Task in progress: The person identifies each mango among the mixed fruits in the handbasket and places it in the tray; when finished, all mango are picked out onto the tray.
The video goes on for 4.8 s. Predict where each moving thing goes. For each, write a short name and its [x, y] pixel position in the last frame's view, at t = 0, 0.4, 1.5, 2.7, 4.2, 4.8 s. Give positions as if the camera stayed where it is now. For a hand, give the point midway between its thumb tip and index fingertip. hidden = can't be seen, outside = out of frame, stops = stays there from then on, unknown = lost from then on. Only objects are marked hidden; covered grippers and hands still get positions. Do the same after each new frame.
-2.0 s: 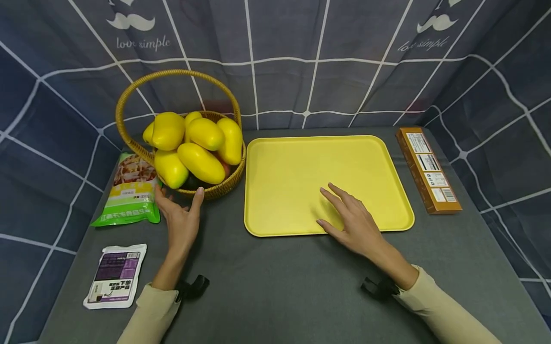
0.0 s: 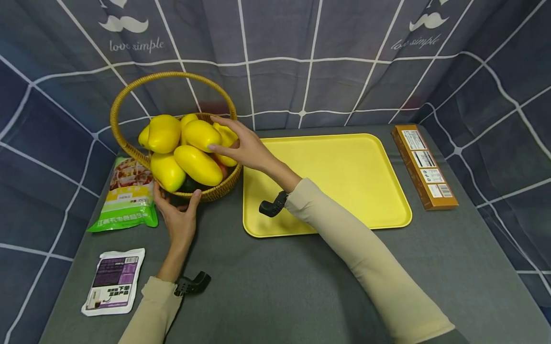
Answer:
yellow mango: [202, 135] [202, 135] [208, 133] [264, 144] [262, 156] [262, 156]
right hand: [206, 131] [198, 133] [204, 135] [261, 150] [256, 158] [256, 159]

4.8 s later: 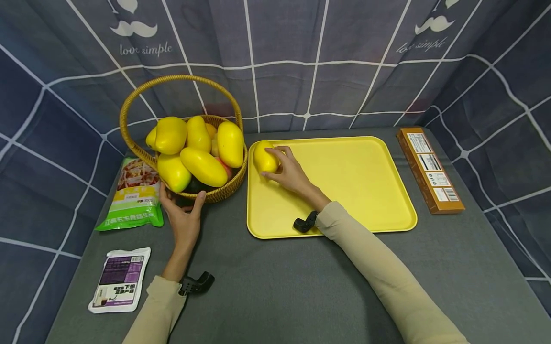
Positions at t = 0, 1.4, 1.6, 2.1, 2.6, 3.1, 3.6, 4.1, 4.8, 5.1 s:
yellow mango: [203, 167] [203, 167] [203, 167] [203, 166] [204, 167] [209, 162] [225, 159] [245, 153] [265, 151] [286, 146]
right hand: [261, 160] [217, 168] [208, 170] [202, 171] [202, 172] [209, 168] [225, 165] [247, 159] [267, 154] [286, 146]

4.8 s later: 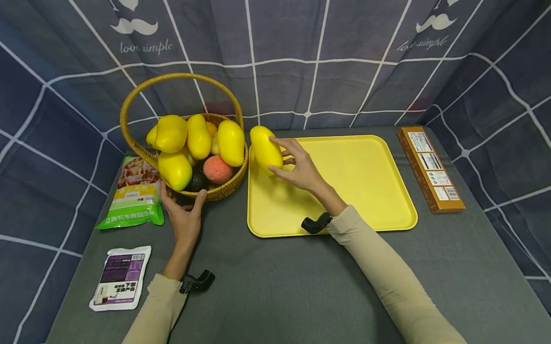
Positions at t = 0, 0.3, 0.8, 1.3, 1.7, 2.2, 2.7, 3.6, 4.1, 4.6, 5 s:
yellow mango: [266, 149] [287, 144] [294, 153] [295, 155] stops
right hand: [268, 153] [287, 145] [294, 149] [295, 150] [300, 149] [301, 150] [299, 144] [230, 147] [224, 147] stops

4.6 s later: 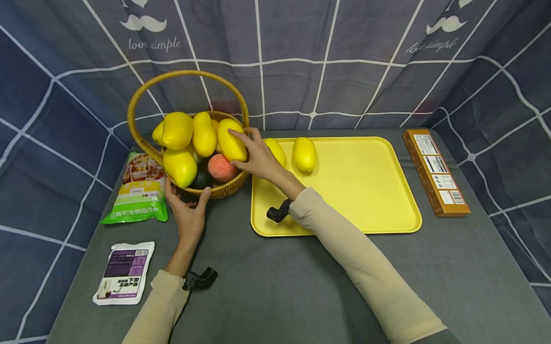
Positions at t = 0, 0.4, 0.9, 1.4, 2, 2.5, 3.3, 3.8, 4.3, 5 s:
yellow mango: [232, 140] [231, 140] [237, 143] [253, 153] [268, 182] [276, 198] [273, 200] [270, 201] [270, 203] [271, 209]
right hand: [226, 145] [227, 145] [233, 147] [250, 160] [267, 189] [273, 204] [270, 205] [268, 208] [269, 209] [265, 195]

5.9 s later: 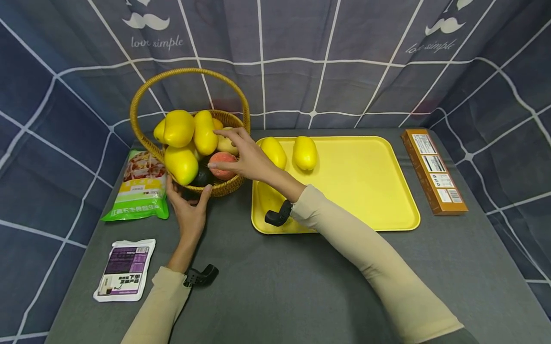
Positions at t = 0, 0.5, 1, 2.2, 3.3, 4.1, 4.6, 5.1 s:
yellow mango: [179, 128] [179, 128] [180, 129] [180, 129] [214, 141] [266, 163] [290, 176] [301, 188]
right hand: [209, 148] [190, 132] [172, 127] [165, 126] [202, 147] [259, 173] [284, 187] [297, 199]

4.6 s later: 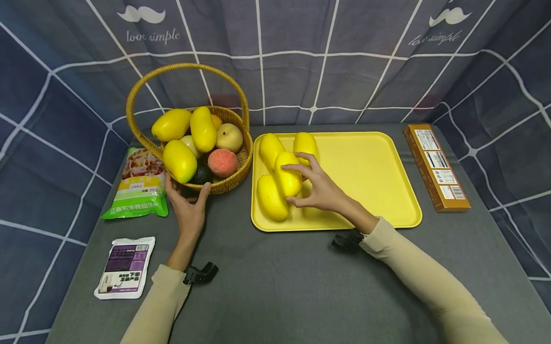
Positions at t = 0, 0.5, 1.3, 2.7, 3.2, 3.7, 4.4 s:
yellow mango: [288, 174] [300, 186] stops
right hand: [284, 184] [296, 196] [298, 196] [251, 169] [211, 163] [185, 155] [166, 159]

